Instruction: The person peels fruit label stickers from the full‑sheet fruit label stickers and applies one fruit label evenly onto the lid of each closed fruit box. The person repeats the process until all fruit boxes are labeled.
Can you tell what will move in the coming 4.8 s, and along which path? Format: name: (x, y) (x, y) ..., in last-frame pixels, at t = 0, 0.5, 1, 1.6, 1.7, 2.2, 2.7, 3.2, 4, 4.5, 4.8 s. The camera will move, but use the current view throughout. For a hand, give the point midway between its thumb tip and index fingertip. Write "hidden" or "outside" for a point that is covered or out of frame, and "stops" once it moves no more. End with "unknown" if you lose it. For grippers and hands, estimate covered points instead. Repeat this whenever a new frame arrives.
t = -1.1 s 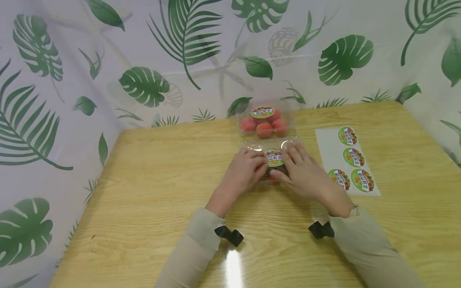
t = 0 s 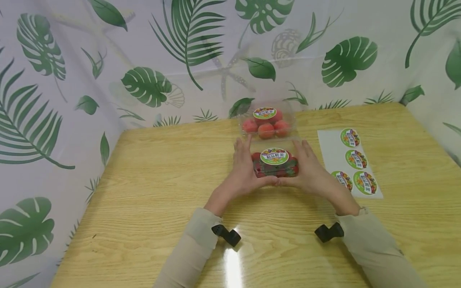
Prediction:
clear plastic box of strawberries: (274, 162) (273, 162) (273, 162) (271, 163) (269, 163) (259, 165) (249, 165) (235, 165) (221, 165) (214, 162) (212, 159)
right hand: (287, 158) (290, 155) (293, 155) (291, 156) (289, 156) (281, 158) (271, 158) (258, 157) (245, 157) (238, 155) (235, 151)

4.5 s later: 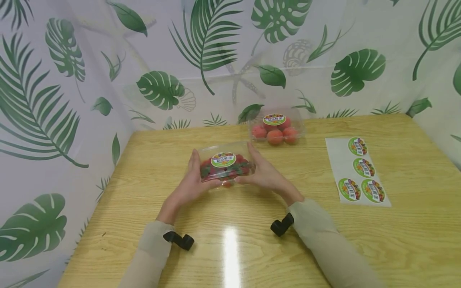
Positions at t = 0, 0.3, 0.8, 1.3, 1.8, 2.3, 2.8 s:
clear plastic box of strawberries: (224, 165) (221, 162) (217, 155) (216, 150) (216, 145) (214, 141) (214, 138)
left hand: (217, 162) (214, 159) (211, 152) (210, 147) (209, 143) (209, 140) (208, 137)
right hand: (248, 158) (245, 155) (240, 149) (238, 145) (237, 141) (236, 137) (235, 135)

